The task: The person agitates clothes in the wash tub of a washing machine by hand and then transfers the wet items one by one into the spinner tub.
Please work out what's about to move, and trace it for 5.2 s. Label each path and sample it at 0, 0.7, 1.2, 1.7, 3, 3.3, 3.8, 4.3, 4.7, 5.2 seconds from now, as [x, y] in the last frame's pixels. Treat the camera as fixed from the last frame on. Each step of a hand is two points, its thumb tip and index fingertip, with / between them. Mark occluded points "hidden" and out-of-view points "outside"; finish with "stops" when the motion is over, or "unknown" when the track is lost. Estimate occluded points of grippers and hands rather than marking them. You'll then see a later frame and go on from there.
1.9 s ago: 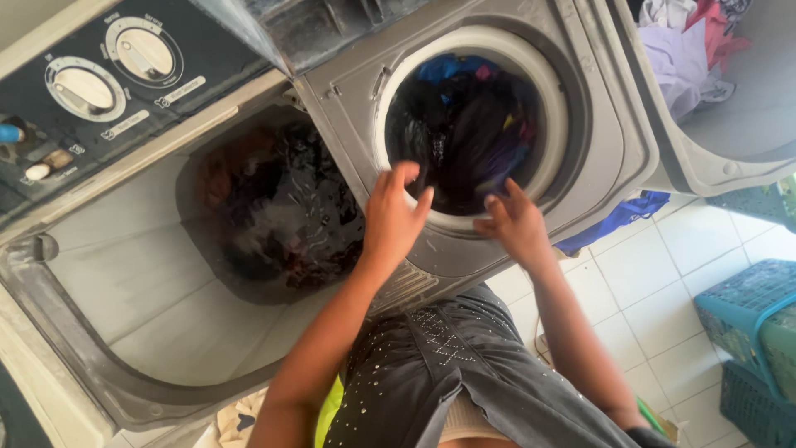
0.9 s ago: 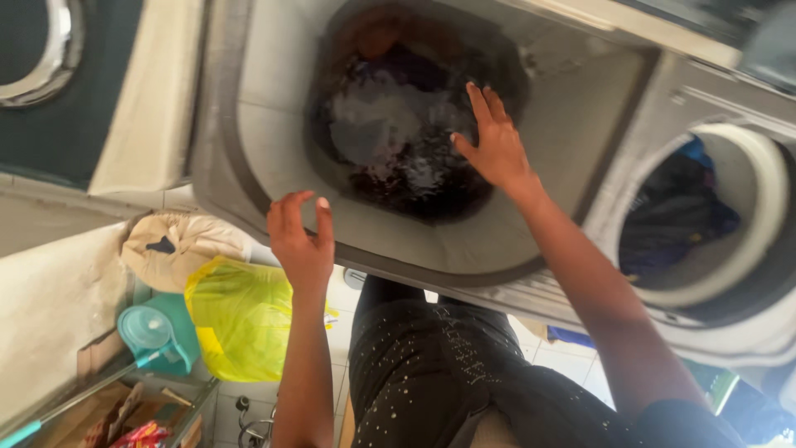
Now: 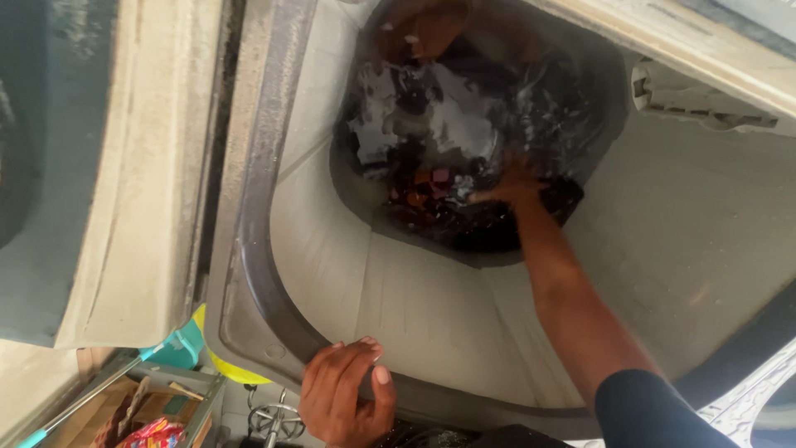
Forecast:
bundle of dark wet clothes: [479, 168] [461, 216] [525, 296] [620, 340] outside [789, 269] outside outside outside outside
left hand: [377, 359]/[371, 347] [381, 379]/[374, 381] [505, 209]/[441, 191] [618, 275]/[597, 283] outside outside/[771, 161] outside outside outside outside
right hand: [473, 202]/[509, 148] [472, 293]/[485, 274] [614, 440]/[613, 407] outside outside outside [795, 367]/outside outside outside outside

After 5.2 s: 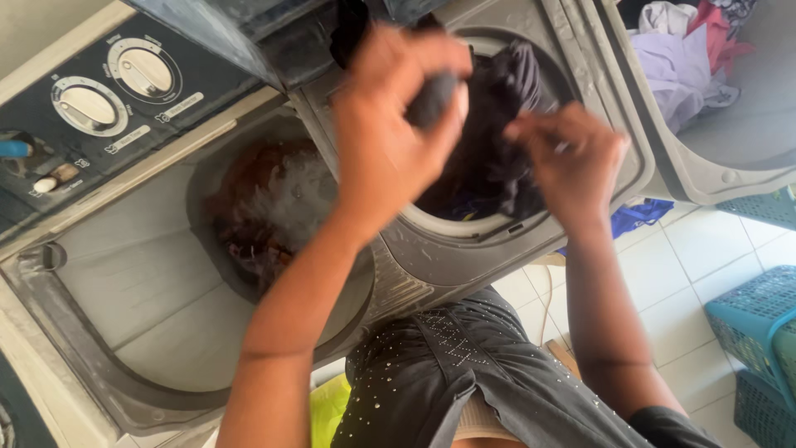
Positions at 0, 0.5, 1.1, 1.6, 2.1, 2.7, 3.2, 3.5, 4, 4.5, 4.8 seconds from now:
bundle of dark wet clothes: [479, 124] [466, 143] [469, 114] [469, 128] [477, 132] [478, 117] [471, 117] [469, 96] [447, 144] stops
left hand: [456, 99]/[449, 77] [446, 209]/[455, 149] [423, 168]/[457, 108] [430, 120]/[433, 102] [455, 160]/[458, 103] [461, 158]/[470, 60] [468, 147]/[465, 84] [217, 247]/[194, 242] [188, 372]/[166, 374] [197, 381]/[180, 377] [195, 380]/[181, 372]
right hand: [520, 125]/[529, 115] [483, 202]/[493, 148] [460, 167]/[461, 101] [453, 191]/[466, 109] [500, 176]/[510, 129] [482, 186]/[487, 89] [491, 169]/[485, 101] [501, 151]/[483, 91] [343, 149]/[324, 115] [287, 195]/[263, 175] [296, 188]/[286, 156]

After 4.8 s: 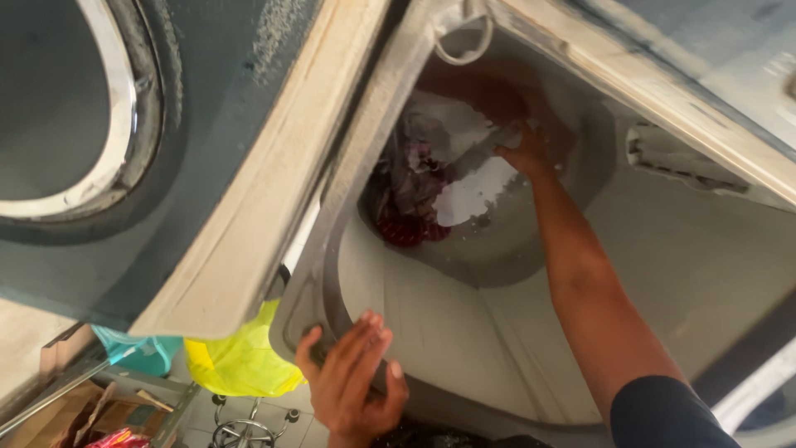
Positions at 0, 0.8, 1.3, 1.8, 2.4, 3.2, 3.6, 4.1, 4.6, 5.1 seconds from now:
bundle of rust-brown, maroon and grey clothes: [423, 156] [455, 144] [430, 188] [396, 205] [420, 196] [446, 298] [546, 421] outside outside outside
left hand: [387, 357]/[382, 330] [391, 364]/[383, 350] [388, 340]/[383, 314] [507, 170]/[509, 154] [393, 154]/[384, 147] [413, 234]/[391, 265] [459, 220]/[444, 229] [690, 321]/[656, 284] outside [771, 356]/[774, 349]
right hand: [494, 152]/[520, 115] [492, 114]/[505, 111] [405, 267]/[410, 242] [392, 199]/[402, 183] [389, 163]/[404, 161] [463, 331]/[472, 338] outside outside outside outside

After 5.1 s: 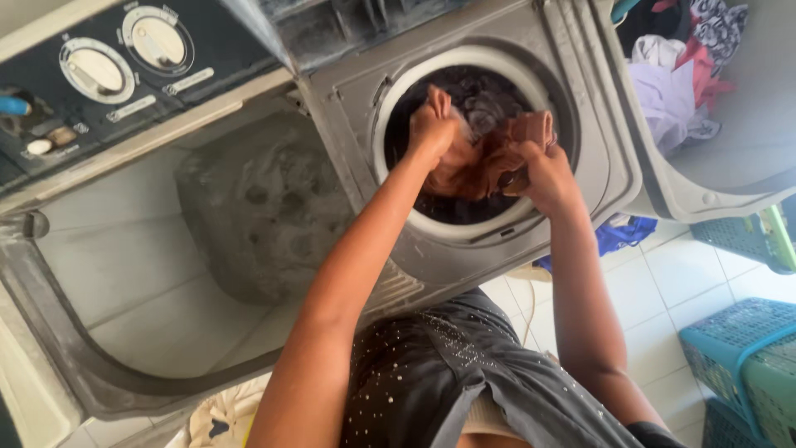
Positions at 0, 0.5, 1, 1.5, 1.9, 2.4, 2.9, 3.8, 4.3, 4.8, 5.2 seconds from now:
bundle of rust-brown, maroon and grey clothes: [479, 147] [469, 152] [460, 151] [459, 147] [455, 151] [455, 155] [448, 150] [453, 169] stops
yellow paper slip: hidden hidden hidden hidden hidden hidden hidden hidden [291, 347] [287, 358] [303, 370]
left hand: [451, 120]/[443, 117] [437, 156]/[410, 112] [449, 188]/[462, 104] [440, 172]/[462, 88] [445, 195]/[457, 103] [438, 199]/[461, 112] [419, 203]/[435, 123] [246, 304]/[221, 284] [255, 302]/[245, 284] stops
right hand: [523, 146]/[517, 136] [524, 193]/[528, 175] [463, 166]/[478, 108] [467, 165]/[471, 92] [490, 202]/[472, 141] [473, 176]/[470, 108] [479, 180]/[467, 103] [363, 328]/[364, 333] [316, 353]/[328, 329] [284, 357]/[299, 335] [291, 342]/[300, 331]

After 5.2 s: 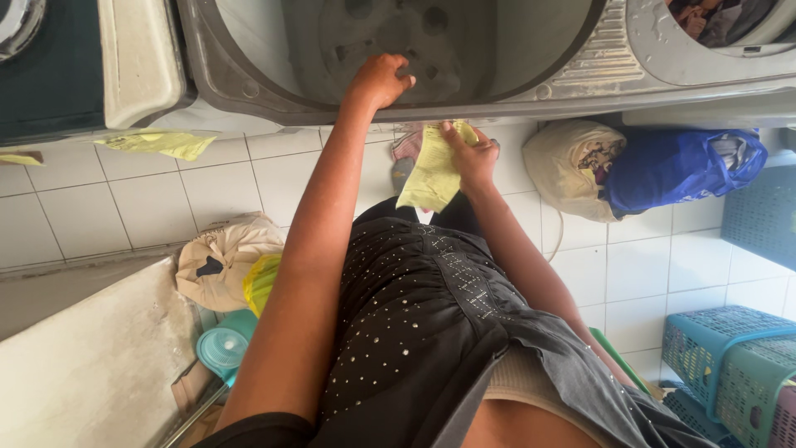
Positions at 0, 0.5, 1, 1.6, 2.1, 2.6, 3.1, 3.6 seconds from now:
yellow paper slip: [435, 168] [435, 171] [537, 194] [651, 151] [664, 117] stops
left hand: [411, 81]/[402, 63] [412, 82]/[403, 64] [412, 98]/[405, 78] [418, 93]/[408, 76] outside [758, 45]/outside [761, 71]/[758, 12] [780, 75]/[771, 29]
right hand: [446, 125]/[448, 127] [449, 131]/[445, 131] [552, 177]/[551, 175] [660, 137]/[662, 134] [671, 115]/[694, 127] [668, 191]/[664, 204] [663, 188]/[699, 192] [641, 185]/[643, 202]

